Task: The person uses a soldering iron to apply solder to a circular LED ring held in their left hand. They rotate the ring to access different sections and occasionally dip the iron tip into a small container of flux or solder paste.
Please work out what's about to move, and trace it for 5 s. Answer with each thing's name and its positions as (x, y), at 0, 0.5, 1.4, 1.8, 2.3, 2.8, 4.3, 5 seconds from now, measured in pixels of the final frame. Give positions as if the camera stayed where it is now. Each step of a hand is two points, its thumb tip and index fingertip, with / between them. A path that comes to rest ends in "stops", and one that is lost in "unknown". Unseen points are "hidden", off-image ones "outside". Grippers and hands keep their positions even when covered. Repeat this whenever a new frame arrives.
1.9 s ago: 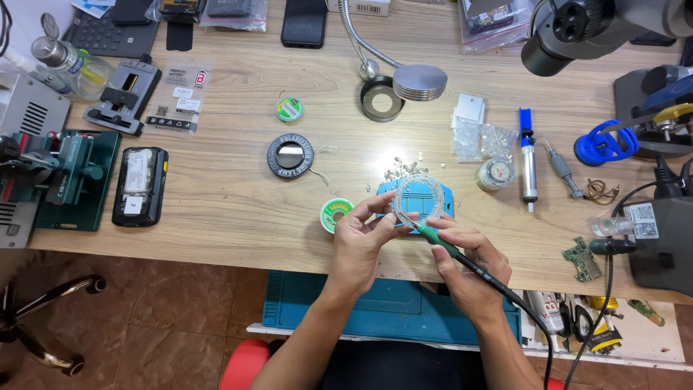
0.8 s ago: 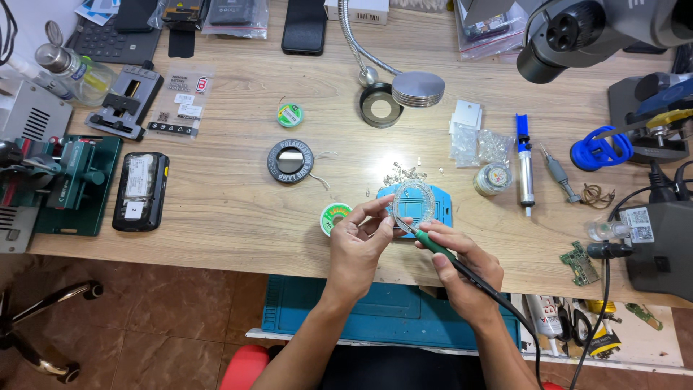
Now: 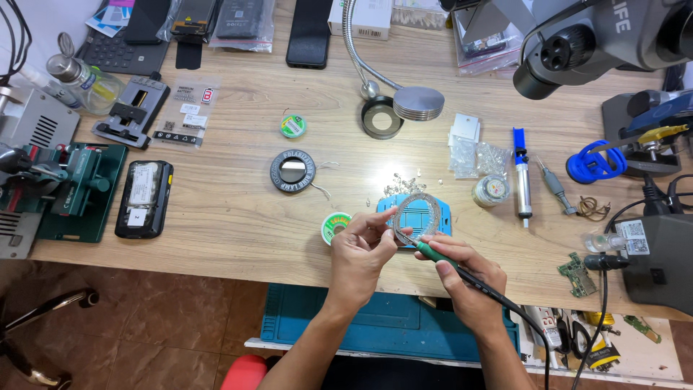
soldering iron with green and black handle: (444, 261) (443, 259) (466, 224) (443, 220) (444, 219) (449, 220) (449, 258) (443, 259)
left hand: (394, 231)/(397, 209) (393, 230)/(396, 212) (403, 236)/(403, 209) (405, 235)/(408, 211) (402, 230)/(407, 201) (402, 230)/(399, 222) (412, 240)/(400, 221) (406, 236)/(392, 222)
right hand: (438, 259)/(429, 250) (437, 258)/(429, 245) (417, 251)/(448, 208) (403, 245)/(425, 208) (403, 246)/(426, 206) (405, 246)/(431, 203) (443, 255)/(447, 251) (433, 259)/(438, 251)

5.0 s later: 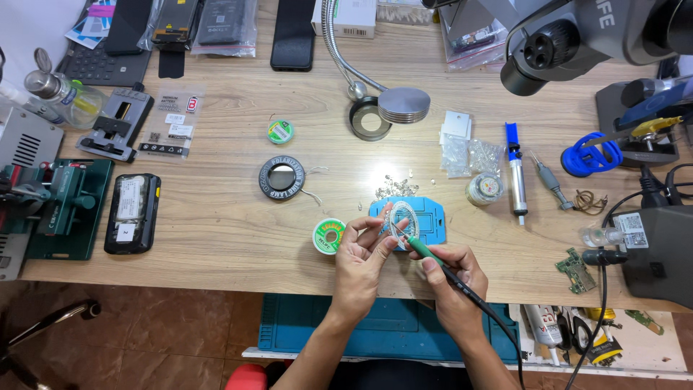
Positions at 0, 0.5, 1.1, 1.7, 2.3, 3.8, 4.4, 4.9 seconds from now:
circular LED ring board: (403, 225) (403, 225) (405, 228) (412, 238) (408, 239) (410, 230) stops
soldering iron with green and black handle: (436, 261) (436, 263) (446, 256) (443, 235) (438, 236) (436, 270) stops
left hand: (397, 240)/(382, 226) (397, 240)/(384, 228) (392, 237)/(390, 229) (400, 245)/(399, 236) (400, 243)/(398, 241) (385, 233)/(388, 230) stops
right hand: (426, 261)/(431, 253) (427, 261)/(432, 256) (441, 259)/(443, 246) (401, 263)/(426, 228) (397, 266)/(421, 231) (426, 267)/(428, 263) stops

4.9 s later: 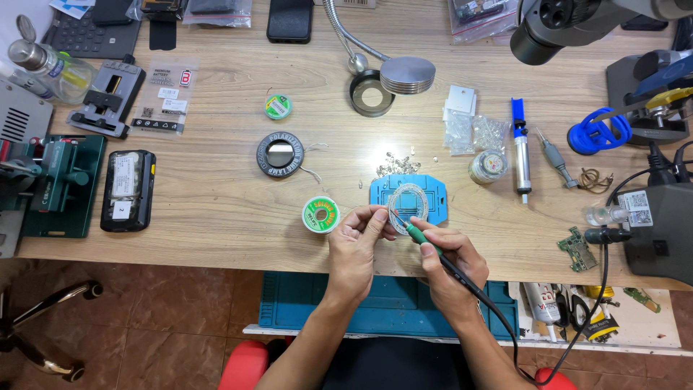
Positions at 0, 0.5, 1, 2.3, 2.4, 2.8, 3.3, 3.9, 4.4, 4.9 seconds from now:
circular LED ring board: (408, 209) (411, 210) (431, 200) (403, 200) (403, 200) (402, 198) (401, 199) (404, 200) stops
soldering iron with green and black handle: (433, 249) (454, 225) (465, 199) (454, 230) (446, 239) (439, 240) (436, 240) (431, 241) (431, 240) (428, 246)
left hand: (384, 213)/(387, 210) (386, 211)/(390, 209) (398, 188)/(400, 178) (391, 215)/(387, 212) (388, 215)/(384, 211) (386, 213)/(381, 206) stops
right hand: (424, 244)/(426, 241) (438, 227)/(433, 208) (421, 220)/(451, 189) (449, 230)/(442, 200) (437, 236)/(436, 216) (433, 237)/(432, 227) (428, 238)/(429, 229) (422, 239)/(422, 233) (423, 240)/(424, 231) (416, 245)/(420, 236)

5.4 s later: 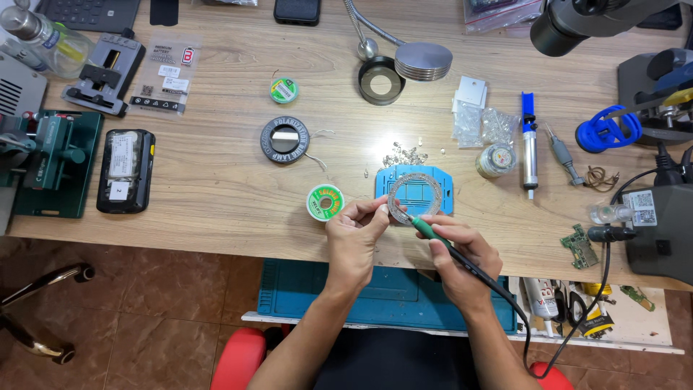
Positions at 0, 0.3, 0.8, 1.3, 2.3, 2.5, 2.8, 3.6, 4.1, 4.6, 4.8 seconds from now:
circular LED ring board: (415, 198) (417, 199) (417, 192) (420, 197) (420, 195) (420, 195) (410, 189) (400, 187) (397, 186) (399, 189) (414, 200)
soldering iron with green and black handle: (440, 241) (447, 236) (446, 238) (444, 236) (441, 236) (441, 237) (443, 236) (437, 241) (432, 242) (432, 241) (463, 217)
left hand: (388, 208)/(385, 197) (394, 206)/(389, 197) (390, 201)/(389, 196) (393, 199)/(392, 194) (395, 200)/(392, 193) (394, 200)/(392, 193) (399, 198)/(394, 195) (397, 200)/(391, 195) (394, 201)/(386, 196) (393, 202)/(385, 196) (397, 208)/(391, 200)
right hand: (427, 239)/(432, 227) (443, 234)/(442, 226) (432, 235)/(438, 226) (431, 234)/(436, 227) (425, 231)/(429, 226) (425, 232)/(429, 226) (430, 233)/(435, 229) (422, 234)/(429, 229) (415, 234)/(423, 229) (415, 235)/(424, 228) (444, 225)/(437, 211)

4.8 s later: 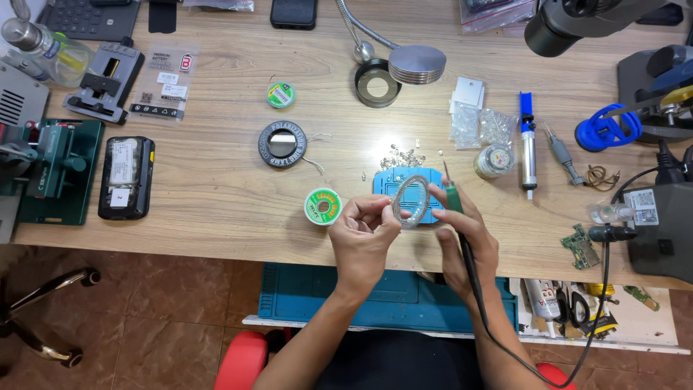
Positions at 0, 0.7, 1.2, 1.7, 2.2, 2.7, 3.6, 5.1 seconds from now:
circular LED ring board: (412, 202) (413, 217) (419, 215) (423, 208) (415, 204) (412, 197) (404, 195) (408, 199)
soldering iron with green and black handle: (459, 219) (443, 214) (453, 213) (456, 211) (466, 232) (448, 242) (444, 242) (438, 242)
left hand: (394, 210)/(389, 202) (400, 217)/(398, 206) (404, 213)/(402, 207) (418, 225)/(409, 200) (403, 212)/(392, 199) (404, 213)/(388, 200) (404, 209)/(393, 198) (394, 211)/(393, 189)
right hand: (440, 227)/(434, 213) (401, 242)/(424, 210) (405, 236)/(434, 210) (409, 231)/(437, 209) (454, 229)/(456, 213) (435, 237)/(445, 233) (432, 233)/(441, 232) (426, 236)/(434, 235)

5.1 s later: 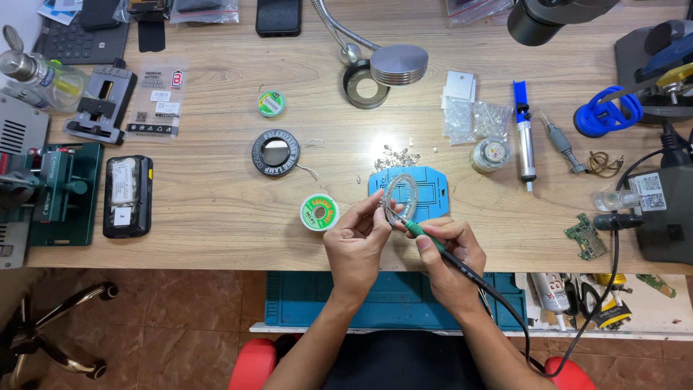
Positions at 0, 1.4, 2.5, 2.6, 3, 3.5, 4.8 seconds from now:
circular LED ring board: (401, 199) (406, 196) (415, 196) (426, 192) (432, 188) (427, 189) (411, 202)
soldering iron with green and black handle: (433, 242) (430, 236) (451, 194) (466, 193) (472, 194) (464, 195) (441, 208)
left hand: (387, 213)/(384, 190) (383, 204)/(383, 192) (382, 198)/(386, 186) (394, 185)/(392, 165) (395, 169)/(399, 160) (409, 197)/(411, 186) (388, 211)/(389, 198)
right hand: (421, 236)/(429, 234) (408, 233)/(417, 225) (398, 221)/(426, 181) (406, 216)/(439, 179) (421, 212)/(451, 183) (410, 214)/(443, 187) (400, 229)/(417, 206)

